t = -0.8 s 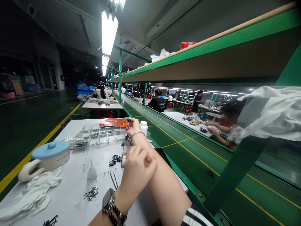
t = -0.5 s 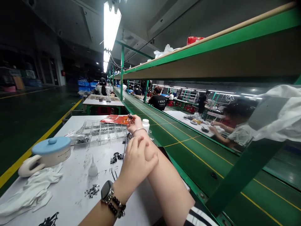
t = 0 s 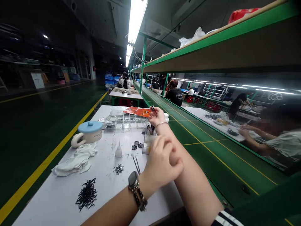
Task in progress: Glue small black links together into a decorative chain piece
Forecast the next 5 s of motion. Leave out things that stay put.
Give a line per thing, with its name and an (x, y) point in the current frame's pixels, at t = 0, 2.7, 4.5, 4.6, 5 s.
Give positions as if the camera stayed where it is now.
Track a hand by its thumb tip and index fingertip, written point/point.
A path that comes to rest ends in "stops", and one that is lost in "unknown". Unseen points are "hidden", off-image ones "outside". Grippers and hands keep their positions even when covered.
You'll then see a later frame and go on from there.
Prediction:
black and silver chain piece: (153, 110) (134, 138) hidden (134, 209) (122, 181)
small translucent glue bottle: (119, 151) (119, 151) (113, 154) (112, 153) (133, 145)
left hand: (177, 158)/(176, 153) (148, 192)/(150, 190) unknown
right hand: (151, 103)/(149, 104) (136, 133)/(136, 131) (117, 160)/(123, 156) (115, 157)/(122, 153) (139, 142)/(140, 148)

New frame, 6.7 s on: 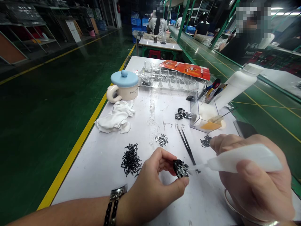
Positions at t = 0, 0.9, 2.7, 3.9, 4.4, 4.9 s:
black and silver chain piece: (181, 169) (180, 169) (190, 187) (194, 202) (191, 192) (182, 174)
small translucent glue bottle: (242, 160) (242, 159) (162, 114) stops
left hand: (187, 179)/(176, 163) (187, 181)/(176, 164) (194, 199)/(187, 179) outside/(192, 193) (193, 212)/(186, 182) (188, 192)/(178, 167)

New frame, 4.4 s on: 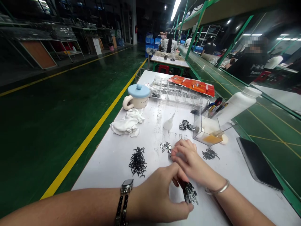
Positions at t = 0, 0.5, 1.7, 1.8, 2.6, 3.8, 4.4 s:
black and silver chain piece: (190, 193) (183, 175) (178, 163) (180, 163) (178, 163) (179, 166) (180, 167)
left hand: (191, 211)/(186, 184) (188, 192)/(179, 169) (183, 175)/(178, 157) (184, 174)/(178, 156) (182, 174)/(177, 157) (179, 176)/(176, 159) (179, 177)/(181, 159)
right hand: (175, 155)/(174, 159) (187, 151)/(187, 154) (184, 166)/(183, 161) (185, 165)/(184, 161) (188, 163)/(183, 160) (190, 171)/(187, 165) (191, 173)/(189, 173)

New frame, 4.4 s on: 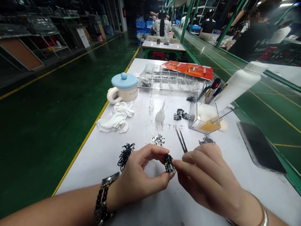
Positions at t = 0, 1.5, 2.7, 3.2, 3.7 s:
black and silver chain piece: (169, 164) (172, 166) (170, 162) (169, 161) (166, 154)
left hand: (169, 175)/(170, 155) (176, 181)/(172, 159) (173, 178)/(168, 157) (173, 178)/(168, 156) (171, 164)/(171, 144)
right hand: (182, 170)/(179, 171) (181, 166)/(181, 173) (174, 162)/(175, 162) (173, 160)/(174, 165) (178, 164)/(173, 162)

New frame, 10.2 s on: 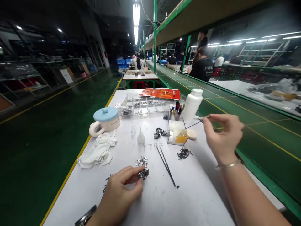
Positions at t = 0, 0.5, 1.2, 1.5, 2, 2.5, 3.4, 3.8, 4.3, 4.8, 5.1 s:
black and silver chain piece: (143, 174) (147, 180) (146, 179) (147, 179) (147, 179) (146, 178) stops
black tweezers: (166, 165) (166, 165) (166, 165) (166, 165) (169, 170) (174, 156) (170, 159) (170, 159) (169, 160) (169, 158) (168, 158)
thin dark applicator stick: (179, 150) (189, 129) stops
left hand: (141, 179)/(146, 171) (146, 180)/(149, 171) (147, 179)/(149, 171) (146, 180)/(150, 172) (147, 180)/(151, 172) (147, 179)/(149, 170) stops

